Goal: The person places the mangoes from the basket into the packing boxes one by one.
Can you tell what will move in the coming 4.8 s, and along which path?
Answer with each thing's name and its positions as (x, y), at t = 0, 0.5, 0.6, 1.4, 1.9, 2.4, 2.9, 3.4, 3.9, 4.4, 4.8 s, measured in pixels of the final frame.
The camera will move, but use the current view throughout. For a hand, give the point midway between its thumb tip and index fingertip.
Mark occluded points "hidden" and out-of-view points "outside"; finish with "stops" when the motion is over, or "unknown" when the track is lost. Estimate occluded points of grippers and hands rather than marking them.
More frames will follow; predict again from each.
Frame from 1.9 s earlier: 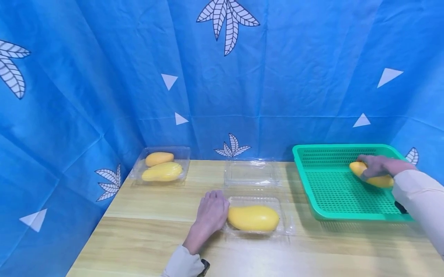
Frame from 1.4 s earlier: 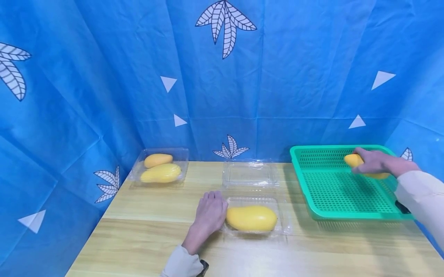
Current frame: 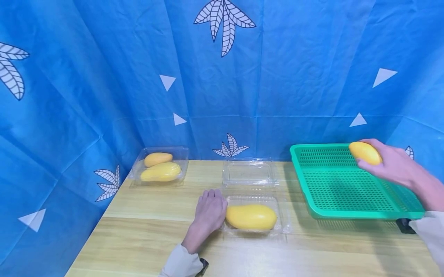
small orange-yellow mango: (366, 155) (366, 155) (364, 156) (349, 166) (339, 166) (322, 170) (311, 172) (292, 177) (276, 179) (267, 185) (264, 189)
right hand: (355, 152) (358, 147) (358, 147) (343, 154) (330, 156) (313, 161) (308, 157) (288, 166) (271, 172) (265, 179) (260, 187)

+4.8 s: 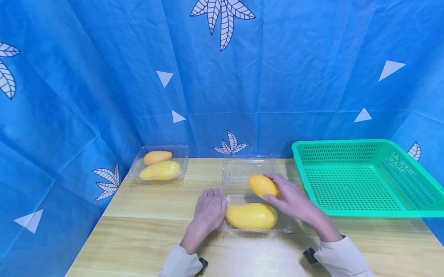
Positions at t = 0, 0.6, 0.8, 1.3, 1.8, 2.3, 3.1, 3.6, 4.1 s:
small orange-yellow mango: (265, 188) (261, 192) (260, 193) (256, 193) stops
right hand: (261, 186) (258, 192) (256, 193) (252, 193) (251, 193) (254, 186) (274, 170) (275, 174) (270, 178)

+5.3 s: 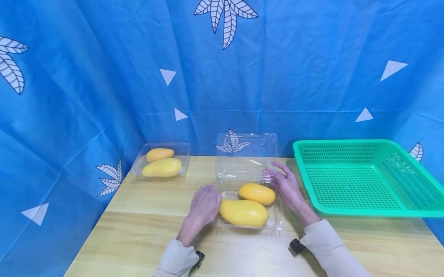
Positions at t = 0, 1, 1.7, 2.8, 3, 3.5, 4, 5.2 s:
small orange-yellow mango: (257, 194) (256, 184) (252, 174) (252, 167) stops
clear plastic clamshell box: (247, 198) (246, 188) (244, 180) (243, 174) stops
left hand: (214, 196) (214, 186) (214, 174) (214, 169) (211, 177) (212, 181) (211, 185) (210, 188)
right hand: (271, 168) (270, 162) (268, 163) (268, 177) (267, 177) (267, 179) (270, 183) (256, 193)

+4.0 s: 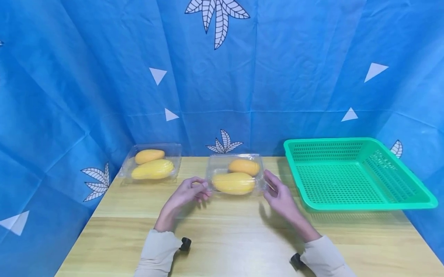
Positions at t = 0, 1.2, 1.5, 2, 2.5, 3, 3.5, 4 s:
right hand: (262, 182) (249, 192) (237, 199) (221, 200) (211, 197) (208, 193) (209, 191) (207, 189)

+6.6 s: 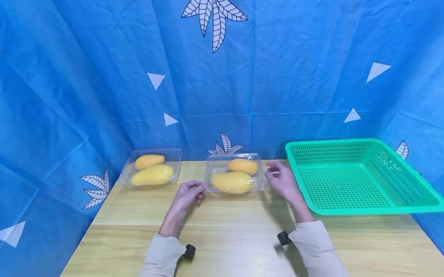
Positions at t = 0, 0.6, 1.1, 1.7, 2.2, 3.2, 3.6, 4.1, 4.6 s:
left hand: (203, 187) (203, 187) (207, 193) (233, 202) (250, 193) (255, 188) stops
right hand: (265, 170) (262, 176) (263, 176) (261, 176) (260, 177) stops

